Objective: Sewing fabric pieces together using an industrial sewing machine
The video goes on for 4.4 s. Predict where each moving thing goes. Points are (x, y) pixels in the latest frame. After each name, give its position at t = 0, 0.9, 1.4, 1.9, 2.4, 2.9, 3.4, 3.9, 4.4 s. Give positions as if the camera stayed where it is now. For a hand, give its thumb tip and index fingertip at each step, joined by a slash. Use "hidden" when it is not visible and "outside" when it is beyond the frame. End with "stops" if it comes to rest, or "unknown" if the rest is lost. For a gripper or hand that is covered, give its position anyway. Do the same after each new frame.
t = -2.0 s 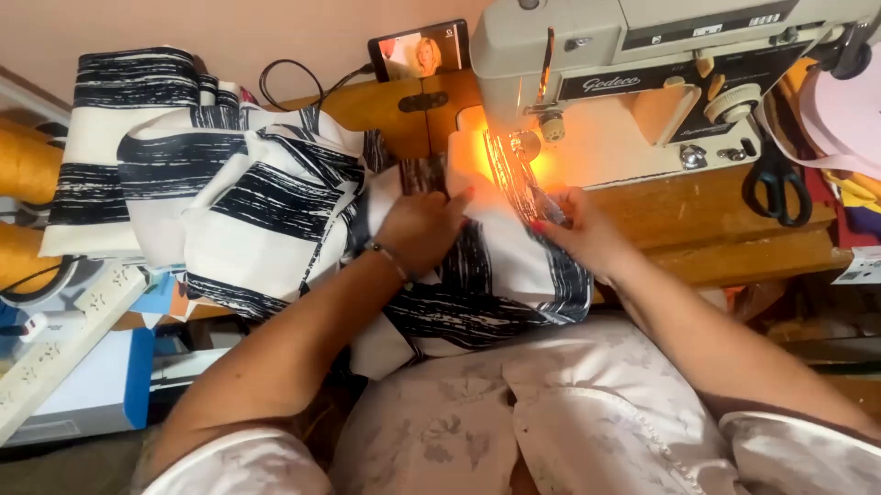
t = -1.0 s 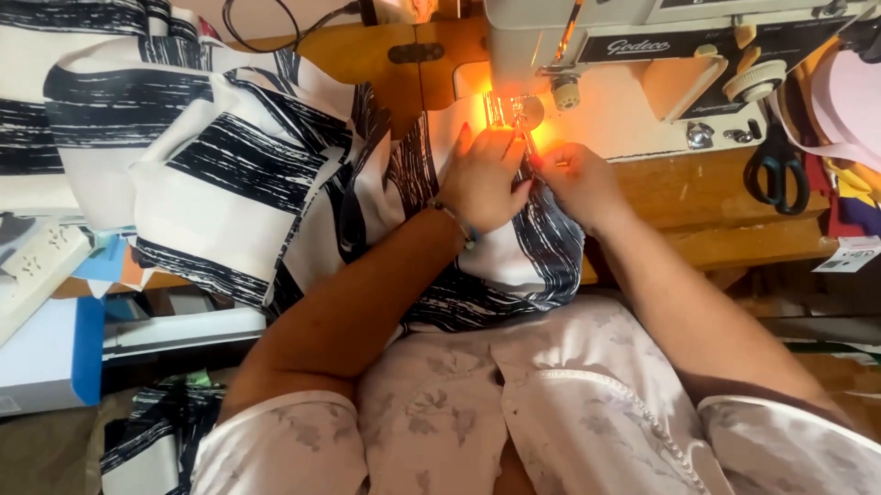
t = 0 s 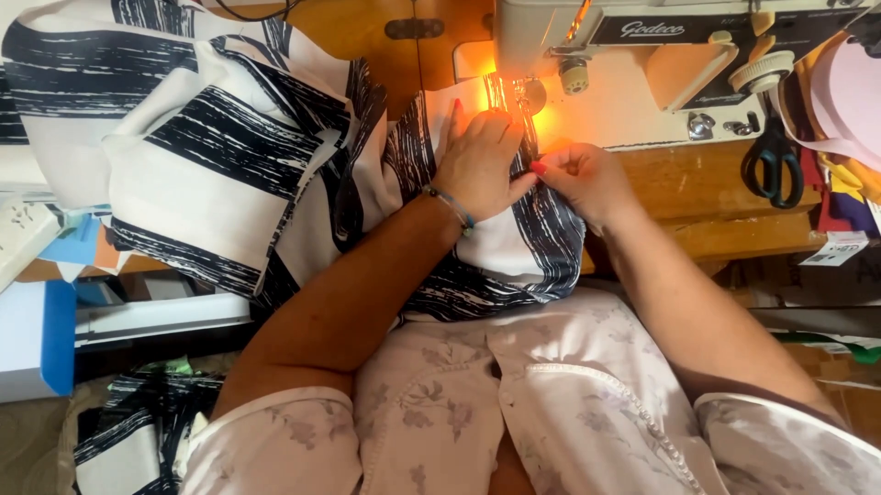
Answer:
black-and-white striped fabric: (351, 179) (349, 182) (348, 183) (344, 186) (346, 192) stops
left hand: (532, 179)/(518, 132) (533, 181)/(523, 125) (533, 185)/(528, 134) (522, 192)/(520, 138) (521, 187)/(521, 138) (543, 163)/(507, 116) (539, 164)/(503, 102) (539, 167)/(502, 96) (543, 163)/(504, 89)
right hand: (530, 169)/(538, 167) (531, 183)/(540, 169) (540, 181)/(536, 164) (531, 196)/(529, 176) (535, 207)/(534, 190) (533, 215)/(533, 192) (576, 169)/(580, 178) (571, 171)/(574, 181) (580, 173)/(578, 186)

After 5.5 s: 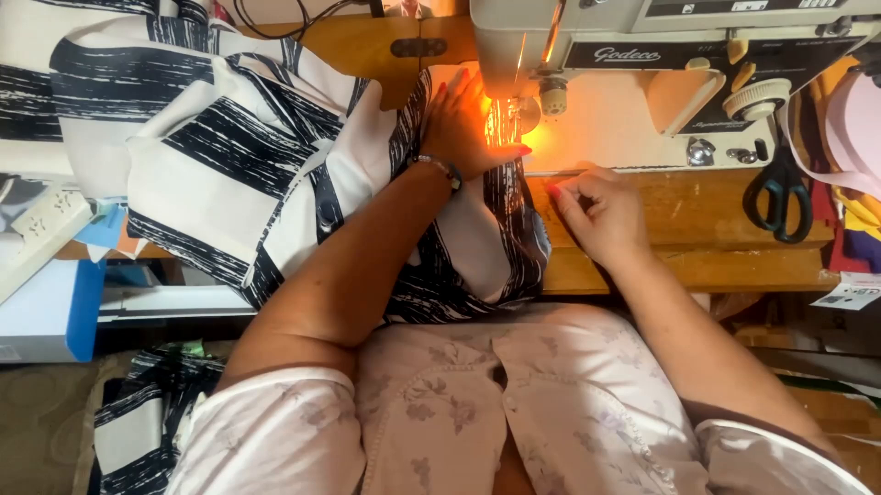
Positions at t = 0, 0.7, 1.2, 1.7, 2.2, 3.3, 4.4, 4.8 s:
left hand: (528, 160)/(492, 84) (530, 143)/(485, 58) (529, 134)/(497, 48) (520, 197)/(517, 148) (508, 221)/(510, 165) (512, 235)/(504, 172) (510, 236)/(507, 170) (524, 184)/(512, 164)
right hand: (556, 187)/(558, 205) (552, 186)/(555, 201) (556, 169)/(546, 178) (528, 176)/(530, 175) (513, 185)/(525, 181) (517, 200)/(534, 186) (530, 191)/(530, 186) (530, 197)/(528, 182)

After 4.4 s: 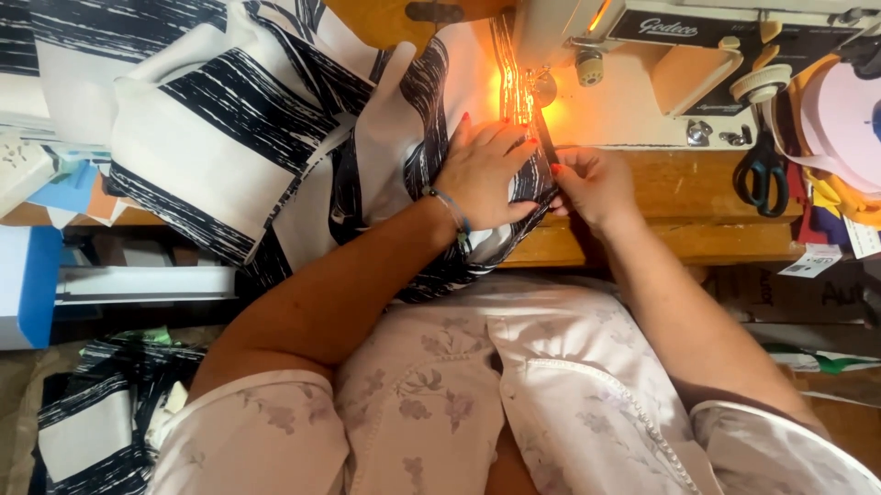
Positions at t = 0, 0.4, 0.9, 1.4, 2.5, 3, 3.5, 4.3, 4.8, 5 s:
black-and-white striped fabric: (350, 154) (356, 157) (351, 157) (350, 157) (356, 158) (361, 155) (364, 152) (366, 147) stops
left hand: (534, 211)/(534, 145) (546, 161)/(535, 141) (542, 174)/(540, 132) (530, 183)/(531, 141) (535, 188)/(544, 159) (539, 186)/(549, 155) (538, 181)/(549, 148) (537, 166)/(547, 132) (537, 155)/(546, 124) (539, 154)/(548, 121)
right hand: (548, 168)/(546, 165) (547, 175)/(544, 160) (550, 175)/(546, 154) (530, 186)/(534, 168) (601, 160)/(599, 160) (596, 165)/(597, 167) (595, 168)/(595, 169) stops

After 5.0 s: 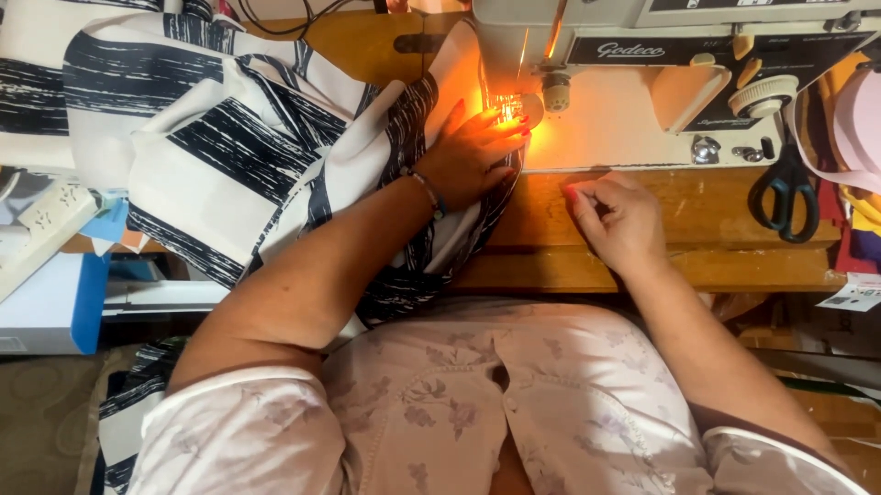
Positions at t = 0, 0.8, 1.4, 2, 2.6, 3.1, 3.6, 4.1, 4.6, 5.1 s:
left hand: (516, 175)/(526, 141) (509, 160)/(527, 126) (497, 243)/(486, 237) (522, 260)/(534, 240) (522, 178)/(522, 178) (522, 220)/(515, 164) (520, 226)/(509, 157) (512, 231)/(526, 180) (506, 231)/(526, 186) (506, 230)/(523, 199)
right hand: (570, 195)/(572, 193) (571, 193)/(569, 198) (559, 195)/(557, 194) (517, 192)/(518, 200) (527, 206)/(529, 201) (529, 209)/(529, 196) (522, 220)/(517, 197) (530, 233)/(528, 206) (525, 233)/(525, 210) (523, 240)/(521, 216)

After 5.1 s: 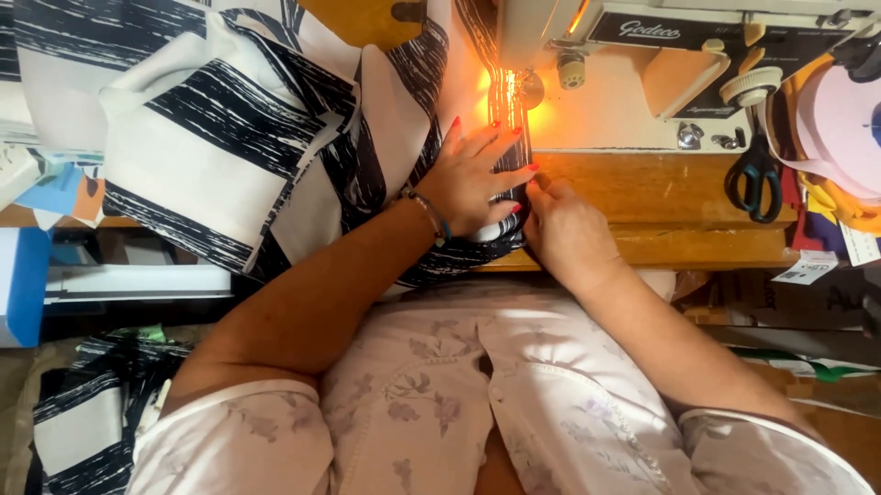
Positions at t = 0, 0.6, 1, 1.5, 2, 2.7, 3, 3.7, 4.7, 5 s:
left hand: (514, 205)/(531, 175) (517, 203)/(534, 171) (512, 197)/(532, 163) (503, 187)/(530, 154) (505, 177)/(531, 141) (509, 157)/(531, 133) (514, 149)/(532, 127) (489, 135)/(537, 113) (503, 246)/(487, 258) (381, 61)/(376, 78)
right hand: (531, 215)/(528, 191) (572, 176)/(573, 177) (574, 178)/(575, 177) (571, 178)/(574, 180) (571, 178)/(574, 182) (577, 179)/(574, 180) (578, 179)/(574, 180) (580, 180)/(575, 184) (535, 202)/(533, 172) (542, 206)/(552, 167)

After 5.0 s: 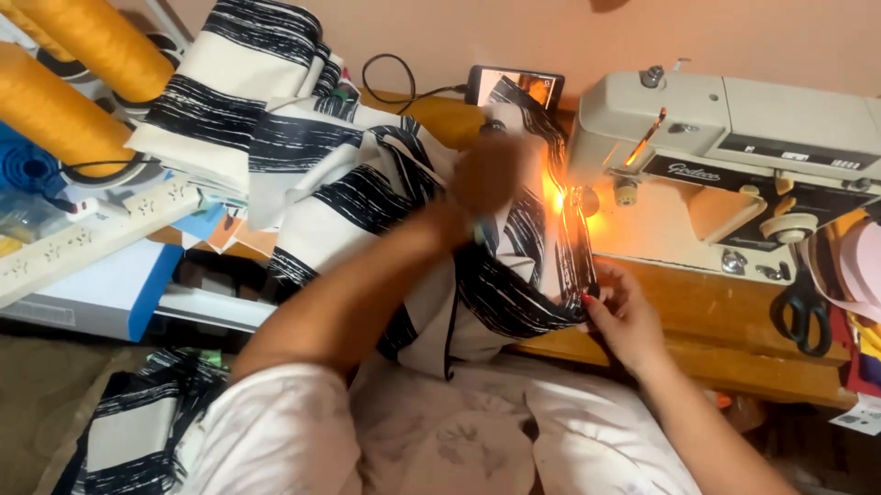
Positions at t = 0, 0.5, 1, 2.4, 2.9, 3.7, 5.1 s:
black-and-white striped fabric: (427, 227) (466, 224) (452, 236) (477, 238) (539, 308) (465, 276) (467, 268)
left hand: (466, 163)/(459, 175) (500, 111)/(497, 103) (405, 163)/(415, 165) (430, 118)/(438, 107) (486, 314)/(501, 319) (361, 313)/(343, 316) (396, 166)/(380, 139)
right hand: (586, 298)/(598, 266) (590, 294)/(594, 263) (590, 286)/(593, 261) (569, 333)/(565, 307) outside (561, 307)/(547, 287) (524, 313)/(506, 276)

